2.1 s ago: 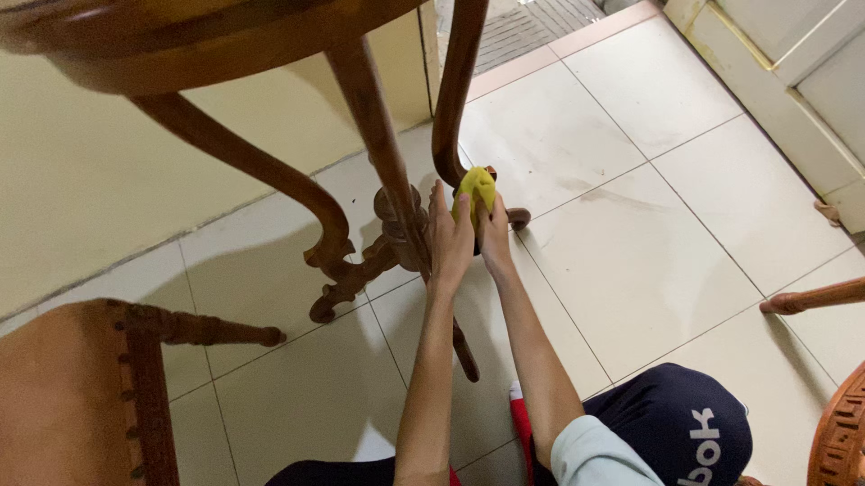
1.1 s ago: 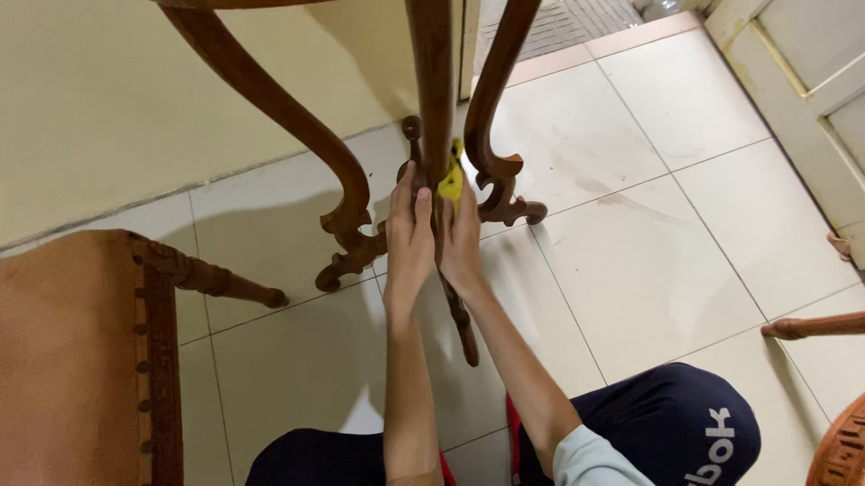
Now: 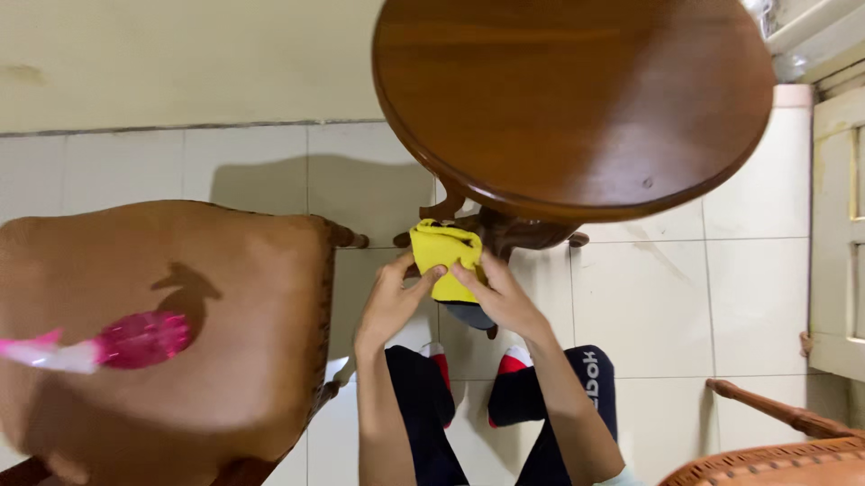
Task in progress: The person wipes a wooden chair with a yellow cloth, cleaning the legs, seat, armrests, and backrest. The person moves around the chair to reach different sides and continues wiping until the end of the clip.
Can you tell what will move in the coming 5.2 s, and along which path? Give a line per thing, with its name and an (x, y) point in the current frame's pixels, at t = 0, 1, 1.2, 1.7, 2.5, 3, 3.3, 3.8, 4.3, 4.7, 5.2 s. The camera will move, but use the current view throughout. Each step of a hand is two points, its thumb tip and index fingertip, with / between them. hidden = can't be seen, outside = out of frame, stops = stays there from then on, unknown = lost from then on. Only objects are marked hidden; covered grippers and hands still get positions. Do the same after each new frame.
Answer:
yellow and grey cloth: (449, 267) outside (492, 467) (385, 286) (332, 213) (355, 186) (286, 117) (219, 78) (225, 84) (292, 155) (279, 163)
pink spray bottle: (115, 346) (115, 346) (115, 346) (115, 346) (234, 332) (231, 324) (103, 334) (50, 260) (161, 229) (207, 270) (198, 299)
left hand: (442, 267)/(441, 253) outside/(453, 471) outside/(433, 446) (349, 368)/(345, 360) (305, 293)/(246, 343) (287, 304)/(244, 290) (220, 258)/(197, 221) (145, 173)/(166, 173) (186, 176)/(204, 174) (210, 241)/(191, 224) (194, 273)/(153, 287)
right hand: (457, 271)/(450, 251) outside/(476, 427) (480, 445)/(459, 393) (349, 257)/(347, 255) (308, 193)/(312, 207) (333, 154)/(337, 170) (271, 1)/(253, 62) outside/(183, 12) outside/(192, 28) (285, 69)/(268, 105) (273, 87)/(269, 125)

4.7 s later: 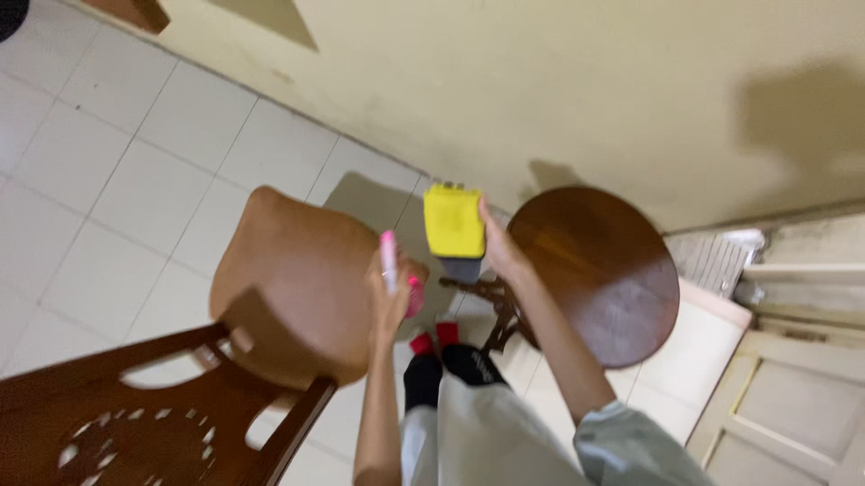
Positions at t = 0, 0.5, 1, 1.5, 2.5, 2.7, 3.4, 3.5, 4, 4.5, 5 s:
yellow and grey cloth: (456, 229) (446, 228) (484, 235) (563, 388) outside outside outside outside outside outside outside
pink spray bottle: (399, 275) (345, 259) (367, 239) (367, 239) (367, 239) (367, 239) (367, 239) hidden hidden hidden hidden
left hand: (402, 258)/(394, 239) (352, 244)/(322, 234) (392, 269)/(348, 267) (496, 304)/(488, 299) outside outside outside outside outside outside outside
right hand: (487, 195)/(459, 194) (475, 200)/(449, 200) (525, 219)/(496, 207) (623, 438)/(604, 376) outside outside outside outside outside outside outside

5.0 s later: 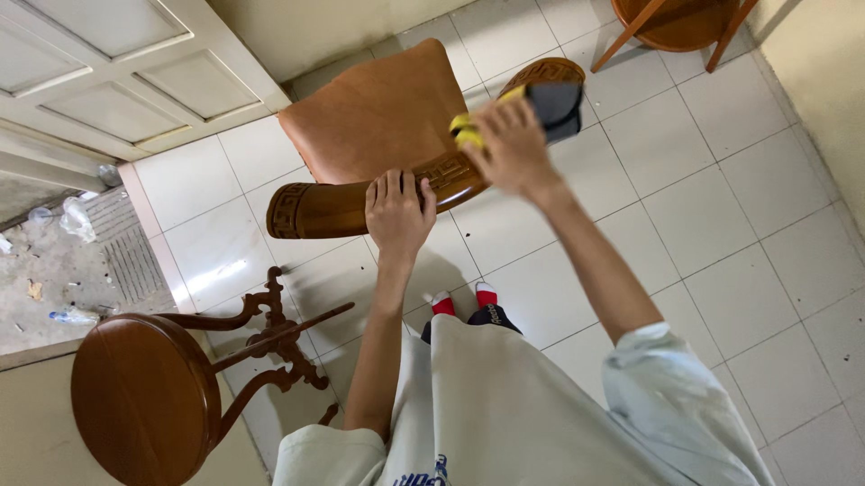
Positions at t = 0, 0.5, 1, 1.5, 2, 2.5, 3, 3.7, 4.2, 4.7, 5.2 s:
yellow and grey cloth: (520, 112) (550, 89) (506, 153) (513, 137) (540, 87) (467, 171) (510, 134) (473, 150) (505, 146) (434, 185) (504, 133)
left hand: (422, 181)/(409, 178) (424, 182)/(409, 178) (422, 179)/(408, 176) (419, 181)/(407, 178) (418, 186)/(405, 178) (419, 188)/(403, 179) (417, 196)/(403, 174) (402, 190)/(393, 182) (392, 187)/(380, 177) (386, 190)/(377, 185) (379, 187)/(373, 182)
right hand: (464, 147)/(472, 120) (518, 102)/(527, 74) (479, 190)/(482, 142) (464, 161)/(477, 127) (517, 100)/(531, 68) (439, 197)/(455, 158) (485, 146)/(503, 120) (463, 155)/(480, 130) (498, 153)/(511, 118) (427, 202)/(441, 161) (503, 141)/(512, 112)

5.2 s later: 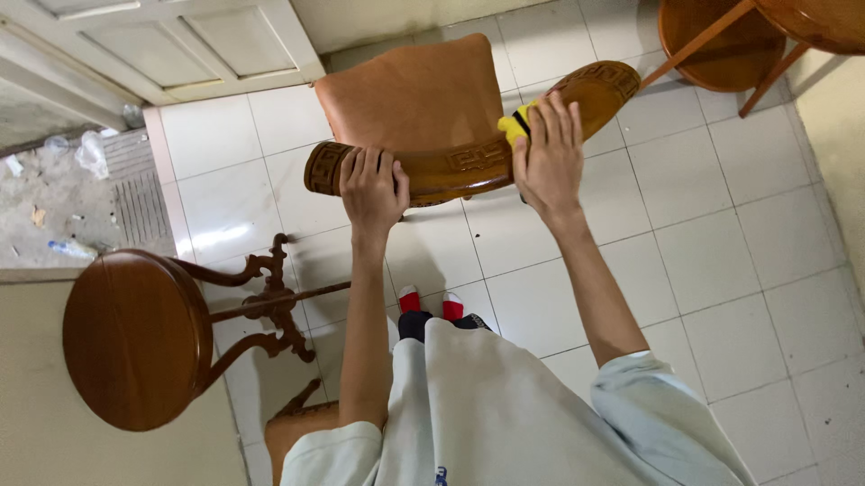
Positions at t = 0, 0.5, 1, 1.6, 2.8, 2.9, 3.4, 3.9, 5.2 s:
yellow and grey cloth: (522, 127) (425, 170) (498, 134) (414, 173) (488, 149) (479, 143) (393, 170) (478, 144) (412, 147)
left hand: (395, 162)/(390, 158) (393, 165)/(385, 156) (369, 172)/(360, 151) (365, 180)/(360, 155) (358, 181)/(355, 157) (359, 182)/(354, 157) (357, 180)/(353, 155) (355, 177)/(355, 152) (335, 154)/(348, 129)
right hand: (520, 135)/(532, 107) (410, 177)/(422, 144) (498, 147)/(508, 121) (403, 194)/(418, 157) (492, 155)/(501, 130) (478, 150)/(486, 132) (372, 186)/(382, 154) (480, 157)/(491, 133) (408, 162)/(427, 140)

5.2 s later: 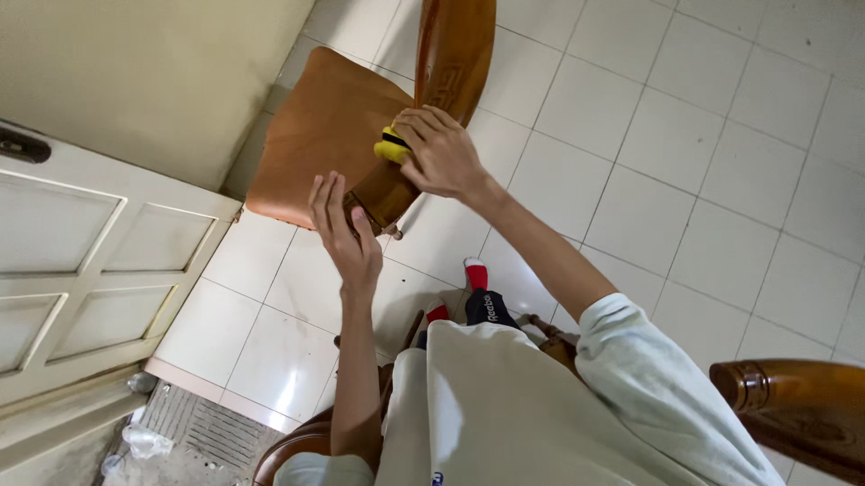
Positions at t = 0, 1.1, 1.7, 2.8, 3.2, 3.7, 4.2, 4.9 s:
yellow and grey cloth: (396, 143) (437, 163) (456, 140) (430, 140) (452, 81) (438, 22) (434, 22) (437, 14)
left hand: (355, 206)/(343, 178) (373, 221)/(361, 187) (390, 224)/(379, 198) (380, 217)/(378, 205) (372, 187)/(364, 165) (398, 175)/(396, 131) (424, 130)/(429, 91) (421, 126)/(430, 89)
right hand: (405, 157)/(400, 126) (397, 179)/(406, 147) (452, 156)/(455, 124) (434, 156)/(432, 126) (441, 101)/(455, 56) (435, 34)/outside (433, 42)/outside (434, 28)/outside

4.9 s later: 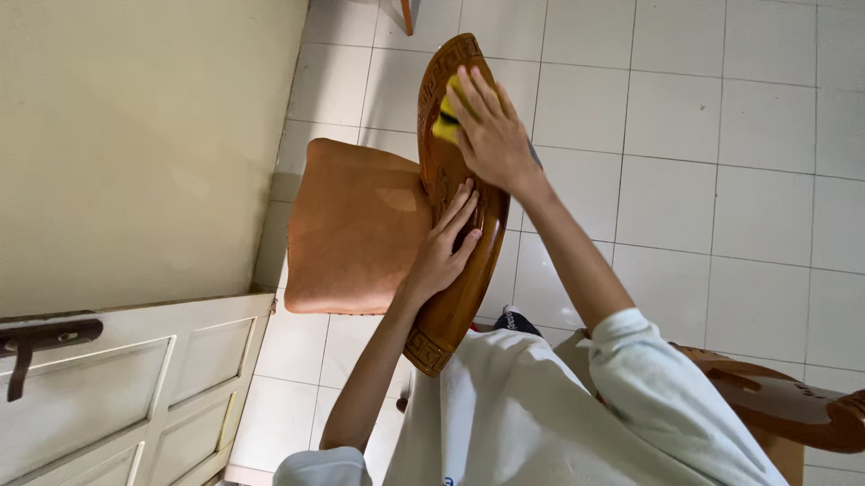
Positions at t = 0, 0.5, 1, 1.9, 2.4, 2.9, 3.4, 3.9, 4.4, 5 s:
yellow and grey cloth: (457, 113) (472, 120) (463, 89) (486, 140) (504, 185) (500, 245) (499, 224) (479, 276) (524, 200) (529, 163)
left hand: (479, 232)/(477, 193) (478, 233)/(473, 193) (472, 230)/(473, 195) (470, 247)/(465, 220) (495, 264)/(473, 238) (489, 284)/(470, 254) (470, 300)/(452, 271) (463, 310)/(445, 282) (490, 306)/(475, 283) (512, 317)/(494, 276)
right hand: (457, 127)/(452, 87) (459, 140)/(452, 101) (461, 98)/(461, 59) (484, 162)/(479, 122) (495, 215)/(489, 181) (469, 287)/(463, 248) (496, 256)/(484, 217) (469, 321)/(460, 283) (533, 229)/(521, 192) (533, 185)/(522, 152)

